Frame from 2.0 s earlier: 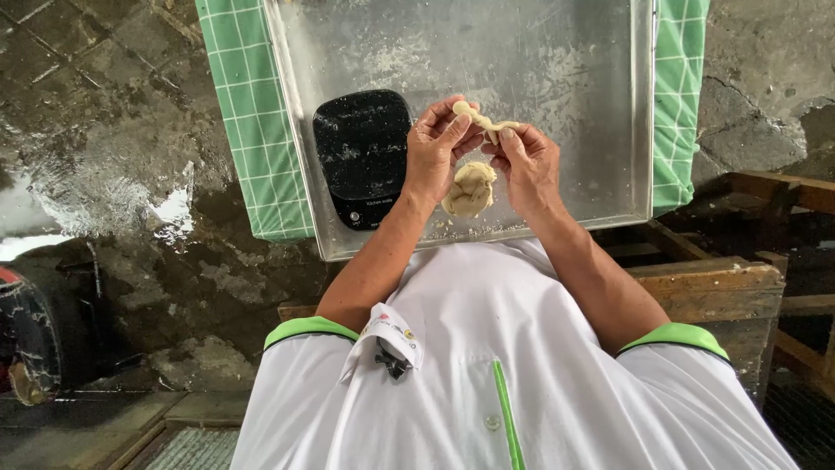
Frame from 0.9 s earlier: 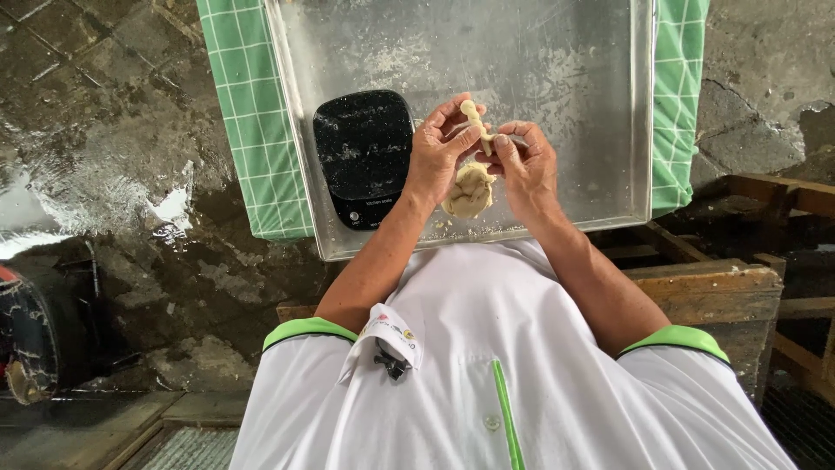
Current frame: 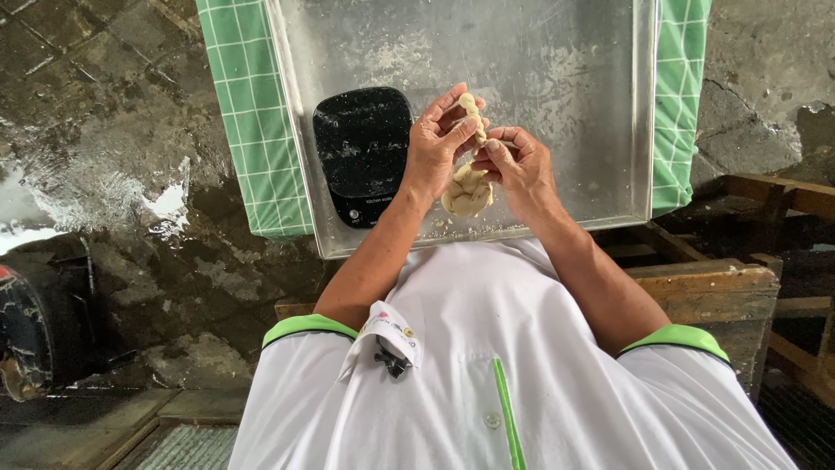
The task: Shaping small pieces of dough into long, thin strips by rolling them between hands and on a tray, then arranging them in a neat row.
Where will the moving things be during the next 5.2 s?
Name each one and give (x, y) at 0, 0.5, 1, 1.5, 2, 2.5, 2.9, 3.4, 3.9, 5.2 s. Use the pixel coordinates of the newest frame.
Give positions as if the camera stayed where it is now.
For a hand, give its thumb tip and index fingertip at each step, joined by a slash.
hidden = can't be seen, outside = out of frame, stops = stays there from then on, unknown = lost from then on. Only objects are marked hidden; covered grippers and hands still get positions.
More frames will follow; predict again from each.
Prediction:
twisted dough strip: (475, 120) (493, 138) (507, 131) (508, 135) (506, 133) (505, 111) (504, 65) outside stops
left hand: (475, 121)/(463, 88) (497, 151)/(489, 106) (493, 151)/(496, 130) (500, 157)/(493, 136) (476, 143)/(488, 130) (486, 136)/(485, 128) (492, 94)/(492, 98) outside outside (429, 97)/(428, 81)
right hand: (492, 140)/(487, 138) (490, 128)/(486, 127) (522, 106)/(519, 107) (532, 109)/(530, 112) (528, 106)/(525, 109) (528, 86)/(521, 93) (519, 32)/(514, 41) outside outside outside

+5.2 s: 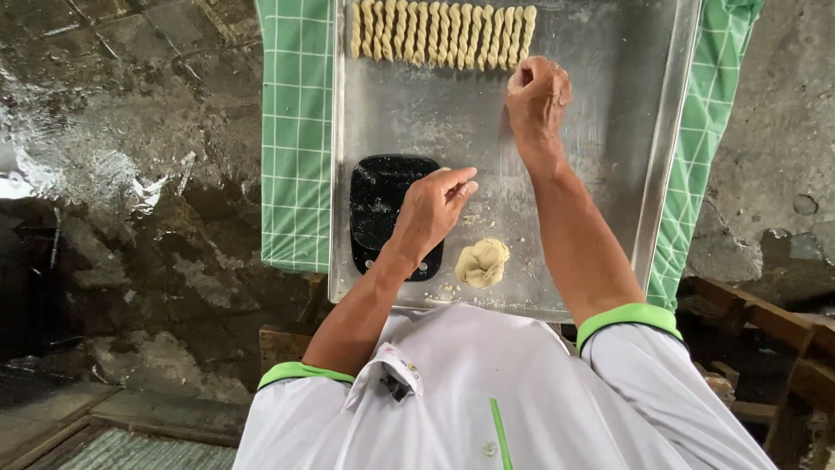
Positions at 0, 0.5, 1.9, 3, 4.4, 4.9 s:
left hand: (475, 187)/(474, 170) (435, 217)/(439, 196) (485, 274)/(502, 255) (487, 281)/(500, 261) (511, 278)/(522, 250) (479, 251)/(489, 237)
right hand: (529, 72)/(520, 81) (532, 100)/(524, 91) (506, 267)/(504, 254) (521, 232)/(527, 232) (515, 264)/(522, 232) (515, 261)/(509, 248)

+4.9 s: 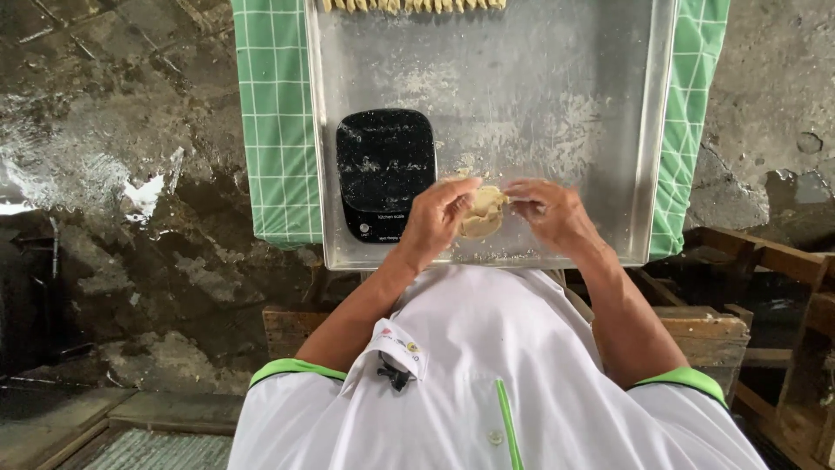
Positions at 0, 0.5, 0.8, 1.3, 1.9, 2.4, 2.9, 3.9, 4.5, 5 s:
small dough piece: hidden hidden hidden hidden (490, 182) (489, 198) (481, 205) (480, 195) (396, 168) (388, 159)
left hand: (471, 198)/(480, 182) (484, 209)/(490, 202) (483, 205)/(489, 197) (483, 210)/(486, 193) (482, 182)/(487, 171) (472, 174)/(483, 157) (493, 232)/(487, 202) (472, 191)/(482, 173) (397, 157)/(402, 151) (358, 155)/(361, 137)
right hand: (510, 206)/(503, 193) (506, 195)/(498, 193) (518, 203)/(506, 198) (501, 201)/(499, 197) (498, 192)/(497, 180) (478, 203)/(484, 181) (502, 212)/(491, 191) (496, 201)/(493, 189) (545, 147)/(533, 139) (498, 185)/(500, 188)

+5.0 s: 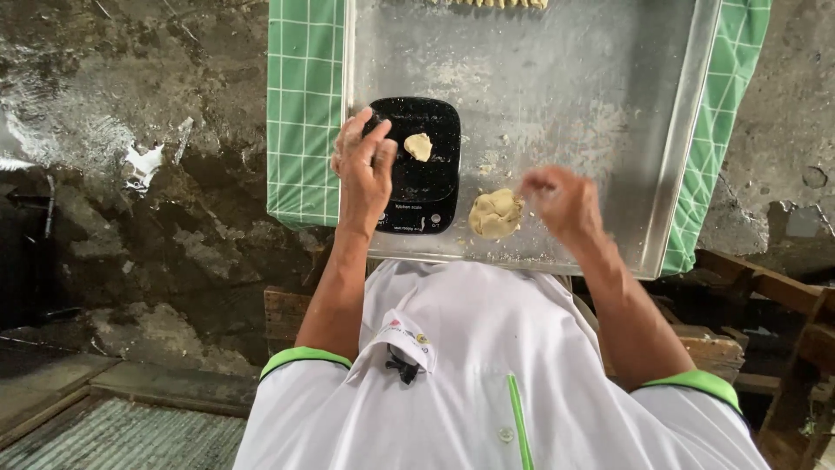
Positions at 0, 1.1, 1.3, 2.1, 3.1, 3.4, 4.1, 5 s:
small dough piece: (417, 146) (510, 193) (518, 180) (522, 188) (531, 193) (526, 183) (539, 190) (534, 186)
left hand: (389, 138)/(391, 121) (516, 196)/(512, 181) (512, 180)/(511, 168) (517, 197)/(521, 190) (520, 205)/(525, 187) (519, 184)/(523, 189) (530, 199)/(538, 207) (533, 187)/(532, 198)
right hand: (521, 184)/(522, 187) (518, 195)/(522, 184) (525, 188)/(524, 170) (519, 202)/(521, 184) (540, 203)/(542, 188) (522, 206)/(521, 168) (534, 199)/(527, 184) (536, 195)/(530, 165)

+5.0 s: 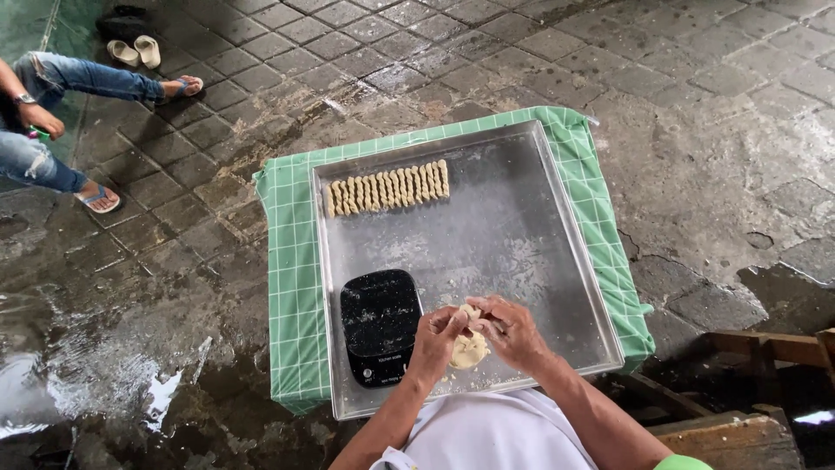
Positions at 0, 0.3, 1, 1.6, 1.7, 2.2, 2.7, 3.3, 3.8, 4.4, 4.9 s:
left hand: (468, 315)/(475, 323) (466, 320)/(473, 323) (463, 319)/(464, 337) (465, 311)/(463, 316) (459, 311)/(459, 309) (469, 320)/(481, 327) (468, 322)/(466, 313) (463, 314)/(471, 306) (461, 321)/(471, 335) (466, 320)/(468, 310) (456, 316)/(458, 306)
right hand: (475, 320)/(467, 299) (476, 319)/(467, 309) (463, 341)/(467, 326) (463, 320)/(466, 312) (471, 318)/(470, 319) (479, 316)/(478, 307) (481, 318)/(471, 311) (473, 319)/(466, 303) (474, 317)/(465, 315) (468, 319)/(470, 309) (460, 325)/(466, 315)

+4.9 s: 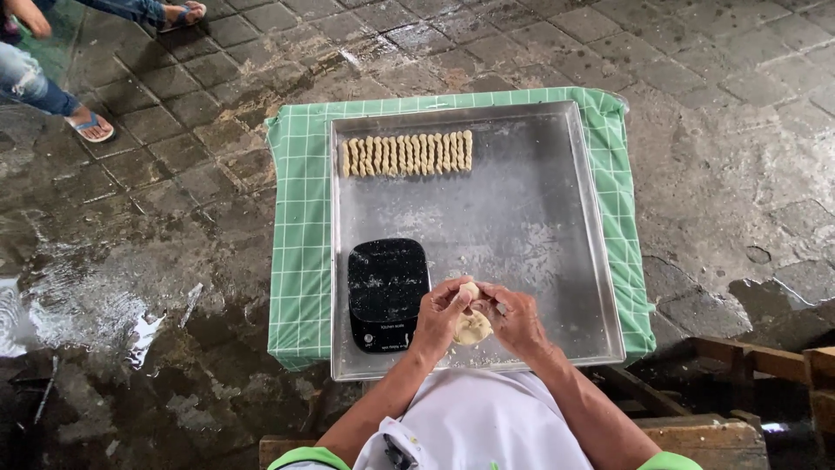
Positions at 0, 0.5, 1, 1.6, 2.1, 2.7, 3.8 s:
small dough piece: (468, 291) (444, 295) hidden hidden hidden hidden hidden
left hand: (470, 292)/(472, 282) (448, 295)/(446, 288) (307, 262)/(318, 252) (261, 291)/(267, 307) (273, 293)/(277, 327) (261, 301)/(264, 313) (255, 290)/(281, 292)
right hand: (472, 302)/(478, 293) (482, 300)/(487, 298) (602, 239)/(605, 233) (643, 282)/(634, 305) (654, 281)/(649, 286) (650, 278)/(648, 288) (667, 290)/(655, 290)

